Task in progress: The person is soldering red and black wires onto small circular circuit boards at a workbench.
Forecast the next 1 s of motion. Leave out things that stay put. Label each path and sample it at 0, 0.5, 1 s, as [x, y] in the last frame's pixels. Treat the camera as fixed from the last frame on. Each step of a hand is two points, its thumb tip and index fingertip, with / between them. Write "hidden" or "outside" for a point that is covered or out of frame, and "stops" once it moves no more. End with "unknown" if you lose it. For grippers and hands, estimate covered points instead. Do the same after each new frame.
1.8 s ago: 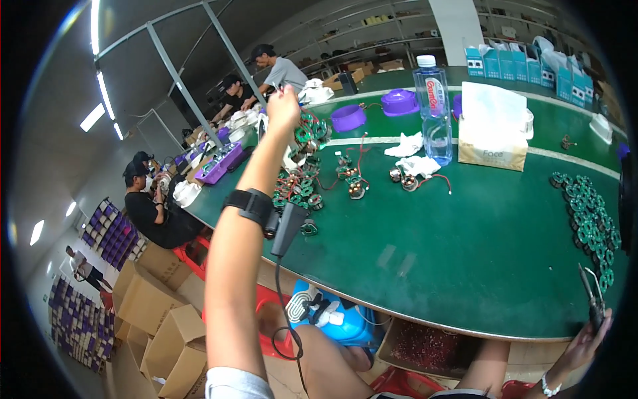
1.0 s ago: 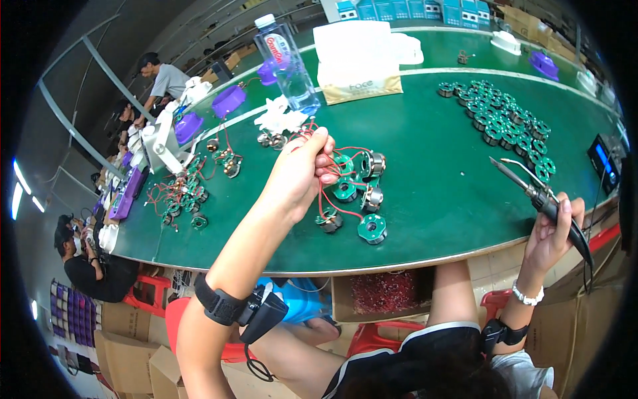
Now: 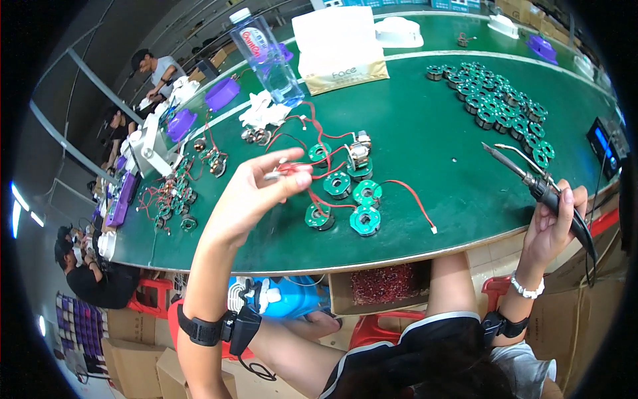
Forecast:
black soldering iron: [545, 193] [544, 188] [532, 192]
left hand: [302, 173]/[293, 150] [94, 334]/[92, 293] [202, 371]/[176, 312]
right hand: [567, 188]/[565, 205] [566, 182]/[563, 202] [551, 187]/[556, 199]

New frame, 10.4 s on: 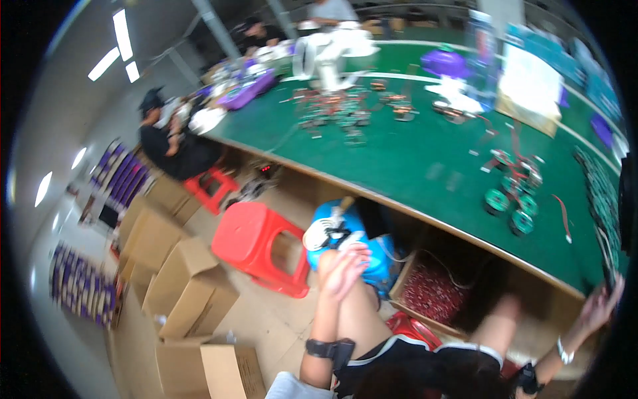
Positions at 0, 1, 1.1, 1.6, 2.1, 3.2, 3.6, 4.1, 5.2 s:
black soldering iron: [610, 279] [600, 270] [599, 271] [598, 277] [599, 273] [585, 245] [583, 245] hidden hidden
round green circuit board: [527, 205] [527, 205] [527, 205] [527, 205] [542, 208] [552, 219] stops
red and black wire: [563, 212] [563, 212] [564, 208] [566, 185] [567, 202] [561, 202] [559, 200] [560, 201] [562, 208]
left hand: [353, 253]/[362, 247] [534, 216]/[535, 212] [525, 199]/[526, 197] [553, 182]/[565, 161] [567, 192]/[559, 197] [550, 202]/[552, 196] [550, 200]/[549, 195] [550, 200]/[550, 195] [550, 206]/[547, 204]

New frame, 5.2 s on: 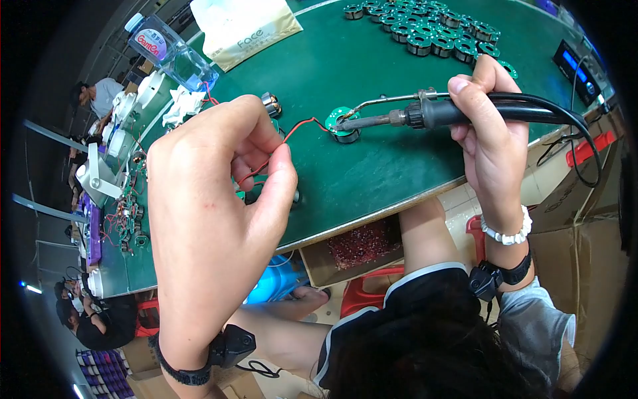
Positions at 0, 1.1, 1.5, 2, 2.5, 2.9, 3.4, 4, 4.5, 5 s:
black soldering iron: hidden [451, 102] [450, 102] [450, 107] [444, 107] [390, 114] [375, 127] stops
round green circuit board: [297, 196] [297, 196] [297, 196] [270, 184] [315, 135] [301, 143] stops
red and black wire: hidden [228, 186] [228, 186] [234, 184] [279, 149] [272, 154] stops
left hand: [277, 146]/[263, 154] [304, 276]/[311, 270] [334, 291]/[335, 264] [221, 194]/[215, 191] [269, 156]/[264, 151] [251, 164]/[250, 157] [256, 165]/[253, 160] [256, 164]/[252, 159] [255, 166]/[251, 164] [255, 166]/[250, 171]

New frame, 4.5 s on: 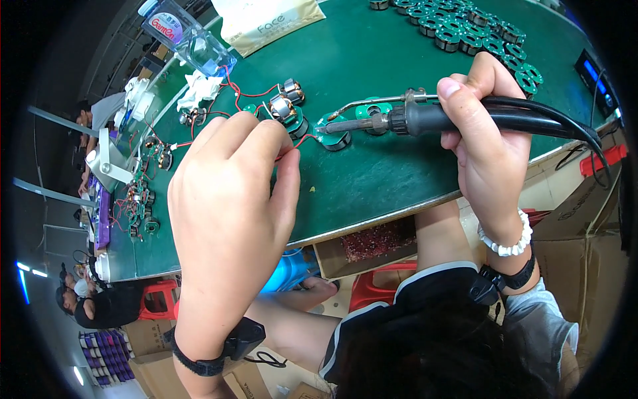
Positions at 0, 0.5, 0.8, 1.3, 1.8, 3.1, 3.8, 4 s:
black soldering iron: [415, 119] [411, 122] [409, 123] [444, 98] [441, 91] [437, 102] stops
round green circuit board: hidden hidden hidden hidden [265, 188] [336, 166] [314, 169] [314, 169]
red and black wire: [298, 145] [298, 142] [299, 141] [299, 142] [371, 244] hidden hidden hidden
red and black wire: hidden hidden hidden hidden [282, 227] [297, 140] [269, 130] [269, 130]
left hand: [277, 154]/[274, 153] [277, 154]/[272, 160] [279, 154]/[274, 160] [272, 160]/[266, 163] [338, 276]/[346, 253] [278, 131]/[281, 138] [250, 186]/[235, 205] [234, 160]/[249, 140]
right hand: [446, 83]/[471, 108] [440, 82]/[469, 109] [437, 84]/[464, 107] [487, 75]/[501, 102] [479, 66]/[496, 96] [479, 76]/[493, 102] stops

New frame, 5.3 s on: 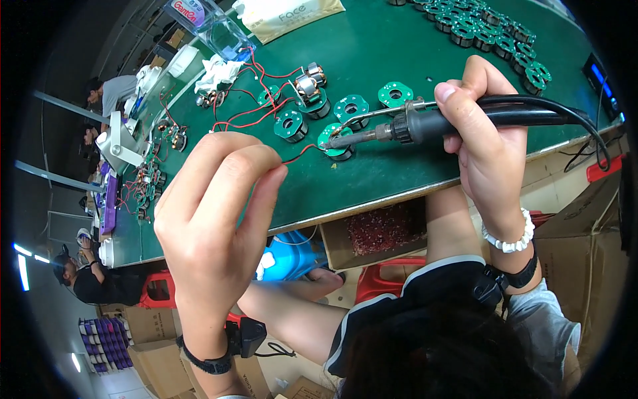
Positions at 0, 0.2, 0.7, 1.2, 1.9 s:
left hand: [264, 167]/[265, 161] [277, 170]/[272, 162] [277, 175]/[272, 169] unknown

